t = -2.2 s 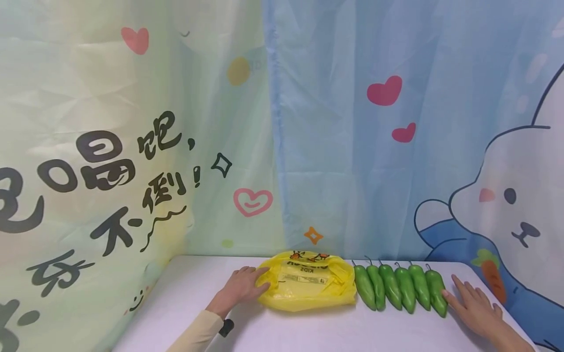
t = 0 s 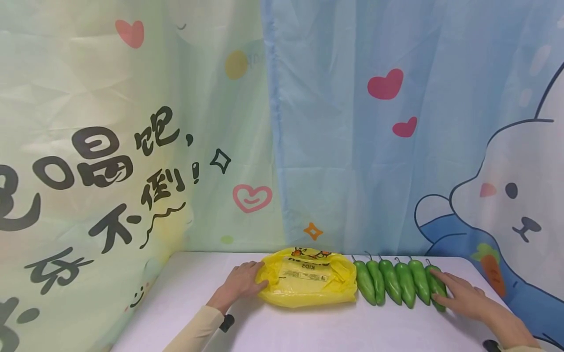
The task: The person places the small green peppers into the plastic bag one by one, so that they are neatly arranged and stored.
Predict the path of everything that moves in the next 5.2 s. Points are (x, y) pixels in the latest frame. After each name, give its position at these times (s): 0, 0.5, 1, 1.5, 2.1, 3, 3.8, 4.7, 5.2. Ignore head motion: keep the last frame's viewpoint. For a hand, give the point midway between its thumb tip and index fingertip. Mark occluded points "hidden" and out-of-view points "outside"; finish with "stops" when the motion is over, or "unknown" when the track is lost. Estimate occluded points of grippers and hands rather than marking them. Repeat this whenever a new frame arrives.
right hand: (434, 280) (432, 281) (430, 282) (432, 283) (436, 282) (436, 280) (436, 278) (432, 275) (423, 272)

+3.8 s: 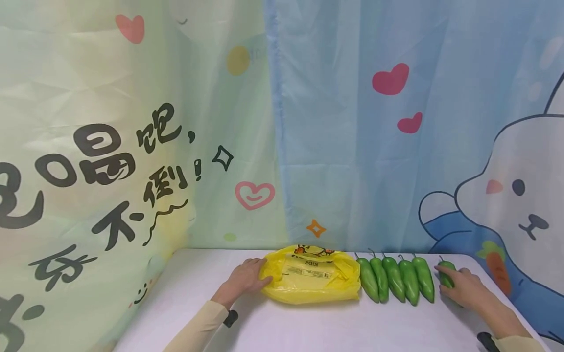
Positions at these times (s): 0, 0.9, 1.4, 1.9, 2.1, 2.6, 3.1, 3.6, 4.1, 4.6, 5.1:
small green pepper: (448, 279) (444, 277) (435, 274) (426, 273) (421, 273) (411, 272) (402, 271) (391, 270) (384, 268) (376, 266) (371, 265)
right hand: (441, 275) (436, 273) (427, 270) (419, 267) (415, 267) (406, 267) (397, 267) (386, 267) (378, 264) (372, 262) (365, 262)

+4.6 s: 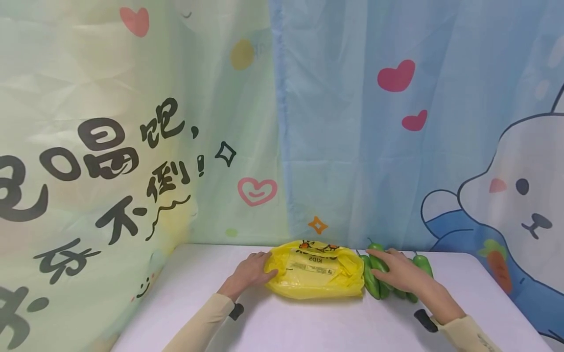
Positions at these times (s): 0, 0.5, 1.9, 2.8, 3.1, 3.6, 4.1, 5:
small green pepper: (378, 263) (373, 262) (346, 264) (326, 266) (320, 266) (308, 267) (299, 267) (288, 267)
right hand: (374, 260) (367, 259) (341, 260) (321, 260) (315, 261) (304, 263) (297, 265) (288, 263)

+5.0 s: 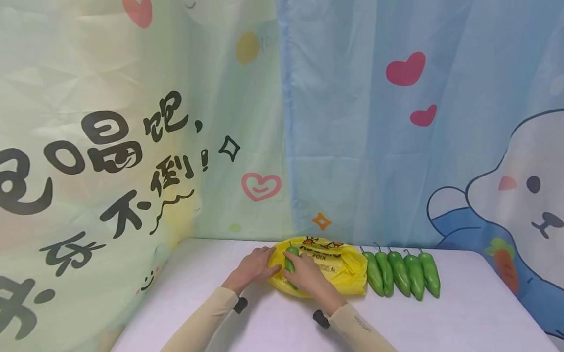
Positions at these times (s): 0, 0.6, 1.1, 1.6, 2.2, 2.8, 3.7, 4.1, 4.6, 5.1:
right hand: (291, 259) (291, 261) (291, 261) (293, 262) (294, 261) (298, 260) (313, 258) (322, 257) (334, 259) (345, 260)

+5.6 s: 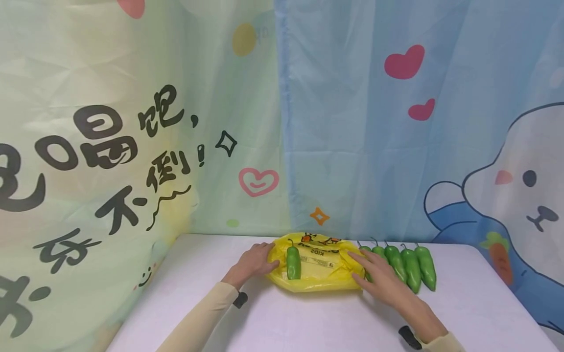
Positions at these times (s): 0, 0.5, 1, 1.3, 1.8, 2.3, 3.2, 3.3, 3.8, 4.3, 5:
right hand: (356, 260) (369, 264) (385, 264) (397, 265) (417, 265) (422, 264) (422, 263) (422, 263) (422, 260) stops

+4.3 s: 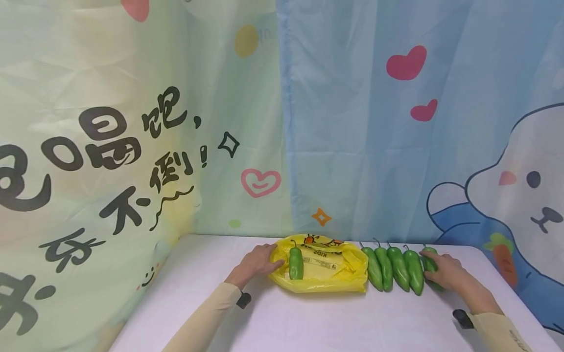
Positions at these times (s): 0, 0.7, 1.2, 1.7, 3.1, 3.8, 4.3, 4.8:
small green pepper: (430, 266) (433, 266) (433, 264) (431, 264) (417, 261) (409, 259) (401, 257) (392, 258)
right hand: (426, 261) (428, 261) (426, 258) (424, 258) (412, 256) (404, 256) (396, 255) (388, 257)

